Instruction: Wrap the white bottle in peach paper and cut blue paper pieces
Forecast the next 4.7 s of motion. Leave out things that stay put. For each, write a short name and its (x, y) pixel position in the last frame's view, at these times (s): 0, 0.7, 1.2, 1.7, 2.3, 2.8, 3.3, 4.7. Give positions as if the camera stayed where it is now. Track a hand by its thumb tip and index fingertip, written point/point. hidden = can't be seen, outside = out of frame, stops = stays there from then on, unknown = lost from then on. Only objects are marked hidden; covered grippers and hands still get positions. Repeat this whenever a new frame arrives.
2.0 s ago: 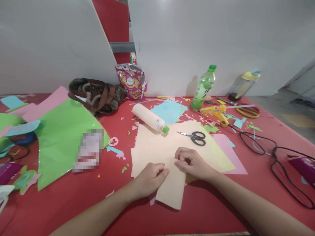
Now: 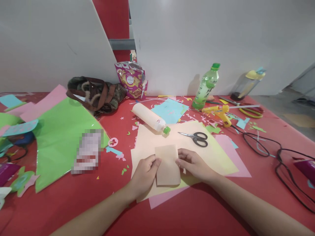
small folded peach paper: (167, 165) (167, 166) (168, 166) (168, 170) (170, 172) (170, 174) (171, 175) (166, 162)
left hand: (162, 157)/(162, 167) (162, 157)/(164, 166) (162, 157)/(159, 169) (163, 159)/(156, 171) (164, 160)/(158, 172) (165, 162)/(166, 172) (165, 162)/(165, 174) (160, 158)/(162, 162)
right hand: (174, 160)/(172, 159) (173, 159)/(172, 159) (173, 161)/(172, 160) (174, 160)/(175, 163) (174, 158)/(179, 164) (176, 155)/(181, 162) (181, 151)/(182, 160) (173, 168)/(182, 177)

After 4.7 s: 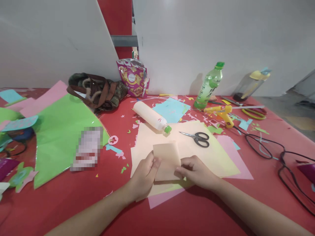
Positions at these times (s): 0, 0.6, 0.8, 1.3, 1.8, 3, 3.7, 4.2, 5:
small folded peach paper: (166, 162) (169, 164) (170, 167) (170, 178) (170, 170) (169, 171) (172, 175) (171, 178) (173, 181)
left hand: (161, 158)/(163, 162) (163, 161)/(162, 169) (165, 163)/(166, 167) (168, 167)/(160, 183) (165, 158)/(168, 162) (165, 160)/(164, 165) (164, 160)/(161, 169) (164, 160)/(160, 172) (165, 162)/(158, 173)
right hand: (174, 168)/(182, 178) (176, 164)/(182, 172) (176, 163)/(183, 171) (175, 172)/(185, 178) (176, 162)/(178, 166) (176, 163)/(182, 167) (176, 160)/(183, 167) (176, 162)/(182, 166) (178, 157)/(183, 163)

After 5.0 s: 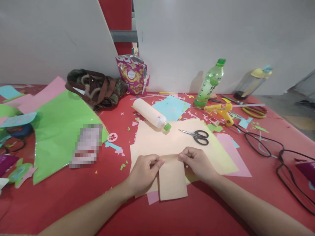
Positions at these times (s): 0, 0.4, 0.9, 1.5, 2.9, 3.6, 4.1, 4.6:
small folded peach paper: (172, 178) (172, 176) (178, 176) (180, 193) (172, 180) (174, 183) (171, 172) (170, 169)
left hand: (164, 159)/(157, 170) (164, 160)/(155, 171) (164, 167)/(157, 175) (169, 175)/(166, 183) (161, 163)/(160, 172) (166, 168)/(167, 174) (160, 160)/(162, 166) (159, 159)/(162, 164)
right hand: (178, 154)/(182, 160) (183, 147)/(184, 159) (178, 155)/(182, 162) (174, 170)/(172, 176) (182, 166)/(179, 172) (181, 168)/(178, 172) (188, 161)/(184, 166) (185, 154)/(180, 152)

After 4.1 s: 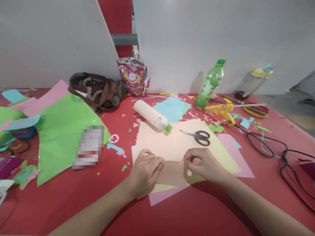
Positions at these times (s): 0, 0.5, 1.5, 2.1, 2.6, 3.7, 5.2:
small folded peach paper: (173, 173) (171, 170) (171, 168) (171, 174) (172, 177) (173, 157) (181, 185)
left hand: (162, 161)/(164, 167) (160, 160)/(163, 165) (155, 156)/(157, 164) (165, 164)/(168, 167) (163, 165)/(167, 168) (154, 148)/(154, 161) (172, 173)/(171, 165)
right hand: (189, 162)/(186, 166) (186, 155)/(182, 153) (185, 157)/(183, 162) (179, 160)/(176, 162) (182, 162)/(181, 168) (188, 147)/(188, 149) (180, 159)/(183, 161)

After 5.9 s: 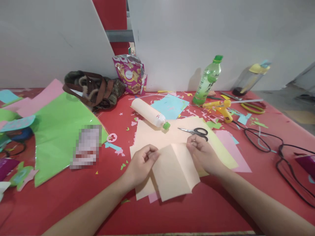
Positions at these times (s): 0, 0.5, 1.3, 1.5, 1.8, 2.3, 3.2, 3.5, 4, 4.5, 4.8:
small folded peach paper: (175, 171) (173, 169) (175, 168) (175, 168) (173, 164) (173, 162) (171, 156) (172, 154) stops
left hand: (159, 152)/(158, 157) (156, 159)/(164, 153) (168, 163)/(166, 149) (167, 163)/(166, 149) (163, 159)/(165, 148) (173, 175)/(166, 151) unknown
right hand: (186, 144)/(188, 146) (182, 146)/(183, 150) (186, 146)/(187, 154) (186, 147)/(189, 155) (185, 145)/(187, 149) (184, 144)/(186, 151) (185, 146)/(187, 152) (184, 146)/(187, 151) (185, 146)/(186, 152) (187, 150)/(193, 155) (192, 147)/(196, 151)

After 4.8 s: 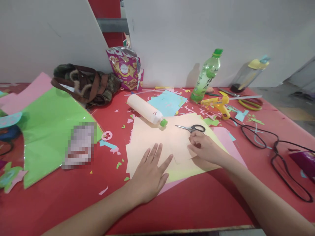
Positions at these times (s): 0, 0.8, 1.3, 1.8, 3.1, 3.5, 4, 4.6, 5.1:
small folded peach paper: (171, 151) (167, 154) (165, 164) (157, 139) (149, 126) (156, 131) (160, 138) stops
black-handled scissors: (192, 130) (192, 130) (192, 130) (191, 130) (180, 150) (182, 153) stops
left hand: (166, 172)/(172, 155) (153, 145)/(150, 142) (158, 152)/(156, 154) (151, 141)/(147, 146) (144, 135)/(141, 136) (149, 142)/(146, 143) (155, 148)/(151, 151) (155, 148)/(151, 152) (153, 145)/(152, 149)
right hand: (189, 144)/(194, 148) (179, 151)/(181, 153) (176, 150)/(179, 149) (194, 132)/(192, 133) (184, 154)/(183, 154) (184, 159)/(183, 156) (186, 158)/(181, 155) (182, 156)/(181, 156) (180, 156)/(183, 156)

